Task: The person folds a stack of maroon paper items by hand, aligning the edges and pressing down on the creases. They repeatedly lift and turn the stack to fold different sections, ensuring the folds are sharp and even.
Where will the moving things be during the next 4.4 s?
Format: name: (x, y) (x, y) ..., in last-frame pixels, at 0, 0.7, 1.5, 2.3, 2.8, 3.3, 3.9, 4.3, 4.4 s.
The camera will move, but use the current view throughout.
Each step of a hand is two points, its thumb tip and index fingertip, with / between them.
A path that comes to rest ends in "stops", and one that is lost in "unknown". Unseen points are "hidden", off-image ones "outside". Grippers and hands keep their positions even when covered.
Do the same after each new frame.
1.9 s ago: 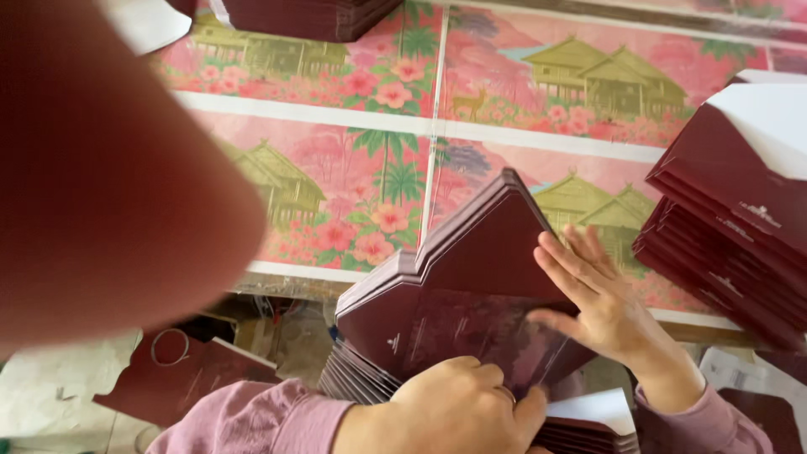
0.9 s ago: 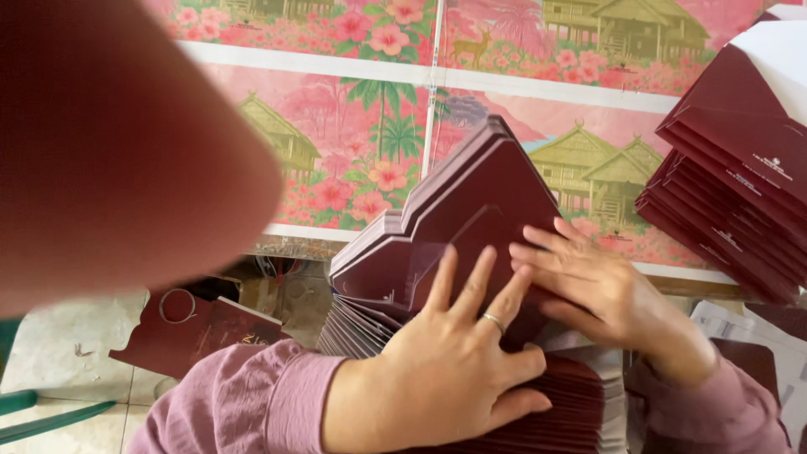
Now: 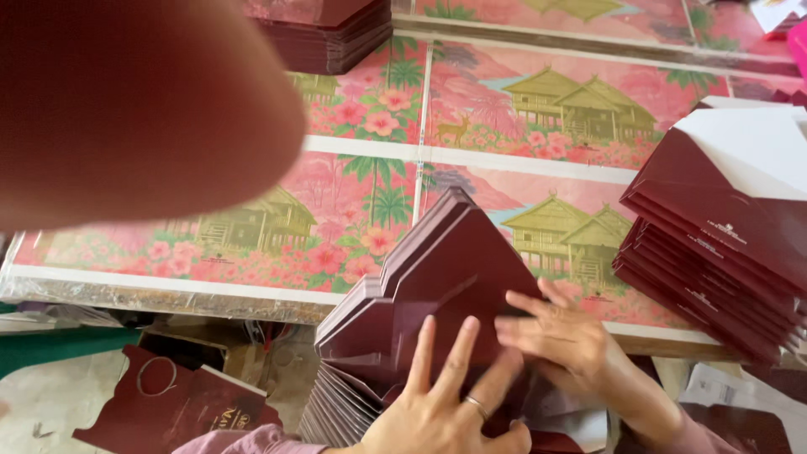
stack of maroon envelope blanks: (441, 328) (441, 349) (431, 351) (421, 352) (428, 347) (481, 362) (467, 363) stops
left hand: (525, 423)/(521, 415) outside/(507, 417) outside/(526, 413) outside/(513, 404) outside/(491, 417) (521, 384)/(528, 346) (504, 428)/(504, 432) (509, 443)/(509, 429) (516, 442)/(517, 421)
right hand: (523, 351)/(500, 342) (501, 334)/(503, 276) (510, 343)/(490, 293) (505, 335)/(478, 304) (471, 320)/(465, 239) (518, 322)/(527, 261) (528, 328)/(518, 305) (526, 338)/(527, 277) (525, 348)/(512, 320)

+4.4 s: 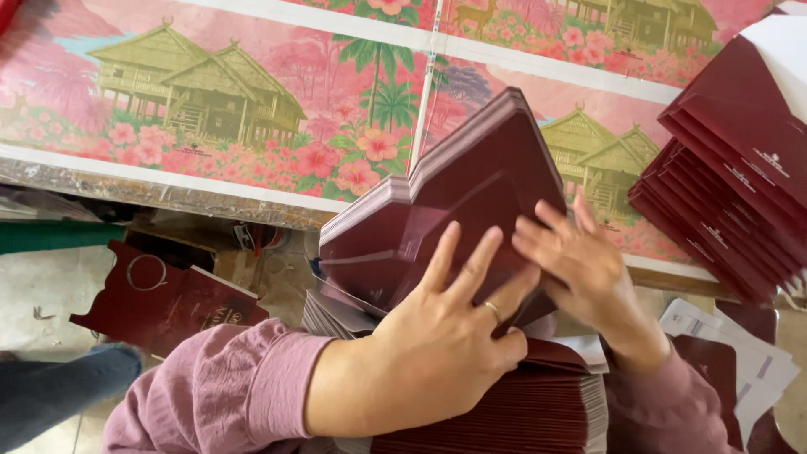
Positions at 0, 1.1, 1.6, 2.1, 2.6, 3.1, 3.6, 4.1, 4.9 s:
stack of maroon envelope blanks: (460, 277) (460, 275) (460, 271) (452, 273) (445, 270) (445, 268) (444, 274) (449, 270) (452, 269)
left hand: (511, 357)/(514, 338) (504, 351)/(543, 331) (499, 352)/(545, 329) (499, 358)/(519, 321) (486, 354)/(495, 335) (492, 357)/(505, 332) (497, 377)/(513, 330) (501, 369)/(528, 318) (505, 373)/(523, 312)
right hand: (528, 269)/(520, 238) (552, 268)/(548, 215) (534, 260)/(539, 198) (515, 252)/(513, 200) (505, 248)/(499, 213) (512, 257)/(501, 234) (531, 293)/(510, 254) (538, 277)/(518, 232) (537, 286)/(519, 241)

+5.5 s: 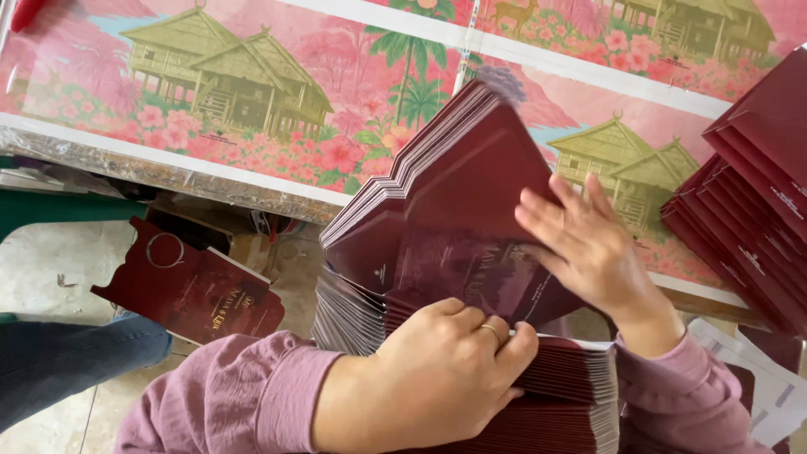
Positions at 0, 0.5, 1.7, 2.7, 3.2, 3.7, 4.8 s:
stack of maroon envelope blanks: (469, 275) (476, 279) (498, 287) (491, 279) (494, 282) (488, 293) (478, 284)
left hand: (519, 395)/(524, 329) (512, 396)/(536, 337) (513, 265)/(523, 240) (531, 346)/(544, 297) (534, 347)/(512, 323) (533, 355)/(537, 326) (523, 361)/(527, 328)
right hand: (526, 245)/(518, 211) (546, 277)/(524, 251) (552, 243)/(578, 179) (554, 250)/(559, 202) (545, 249)/(553, 203) (564, 269)/(542, 251) (539, 256)/(534, 214)

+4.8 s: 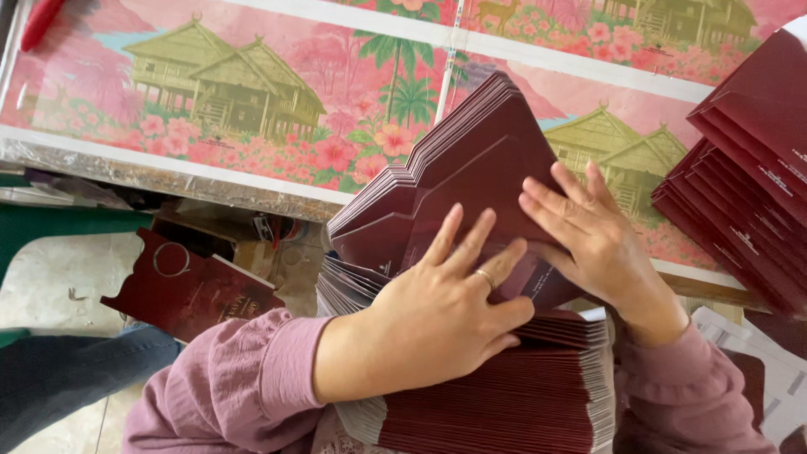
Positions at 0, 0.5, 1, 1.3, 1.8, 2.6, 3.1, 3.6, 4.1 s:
left hand: (513, 343)/(515, 309) (509, 346)/(512, 308) (510, 341)/(517, 311) (508, 348)/(505, 310) (513, 337)/(515, 309) (511, 341)/(524, 305) (515, 341)/(537, 298) (508, 338)/(554, 288) (507, 346)/(503, 296)
right hand: (529, 243)/(521, 202) (525, 249)/(515, 203) (538, 261)/(521, 218) (519, 239)/(507, 207) (541, 258)/(520, 227) (537, 249)/(518, 224) (555, 255)/(536, 219) (552, 229)/(538, 179) (515, 228)/(513, 182)

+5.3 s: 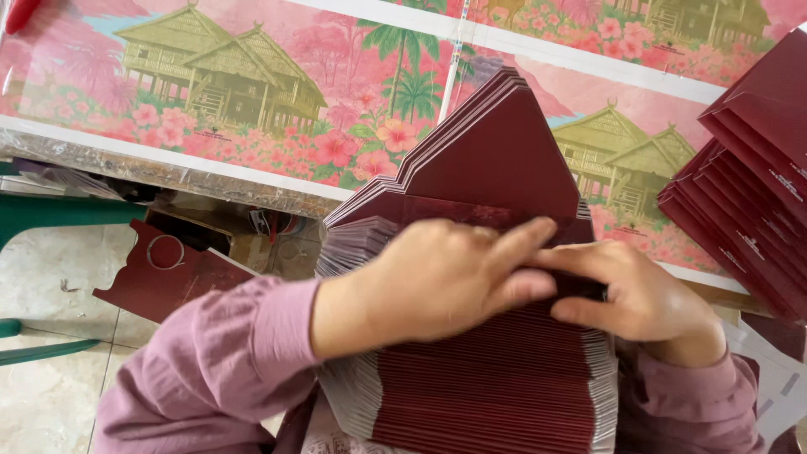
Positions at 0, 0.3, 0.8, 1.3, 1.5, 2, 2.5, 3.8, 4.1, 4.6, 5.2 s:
left hand: (541, 286)/(538, 228) (481, 247)/(498, 136) (480, 262)/(481, 186) (476, 276)/(463, 282) (500, 303)/(476, 282) (497, 261)/(476, 252) (500, 276)/(514, 234) (490, 294)/(505, 265) (495, 287)/(552, 254) (494, 283)/(540, 255) (491, 302)/(522, 272)
right hand: (557, 310)/(528, 269) (547, 333)/(508, 296) (519, 233)/(515, 181) (524, 224)/(530, 159) (516, 221)/(509, 195) (515, 207)/(513, 171) (515, 227)/(511, 211) (520, 221)/(515, 171) (577, 208)/(546, 184) (545, 211)/(537, 149) (537, 229)/(528, 205)

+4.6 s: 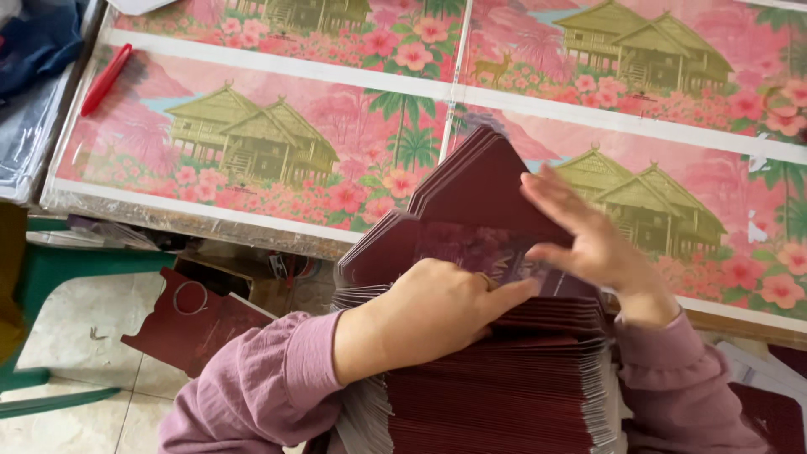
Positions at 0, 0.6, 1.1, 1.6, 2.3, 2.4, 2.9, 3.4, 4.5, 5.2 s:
stack of maroon envelope blanks: (477, 313) (483, 321) (480, 325) (481, 321) (474, 328) stops
left hand: (491, 316)/(529, 288) (490, 334)/(515, 305) (493, 336)/(529, 294) (494, 325)/(527, 283) (486, 331)/(510, 296) (486, 329)/(510, 294) (489, 321)/(519, 277) (488, 325)/(501, 294) (485, 332)/(514, 281) (489, 330)/(528, 271)
right hand: (534, 249)/(522, 195) (530, 266)/(519, 244) (526, 264)/(512, 244) (540, 254)/(517, 240) (505, 248)/(500, 207) (504, 253)/(502, 185) (550, 240)/(526, 231) (529, 266)/(506, 248) (517, 262)/(504, 227) (555, 225)/(523, 199)

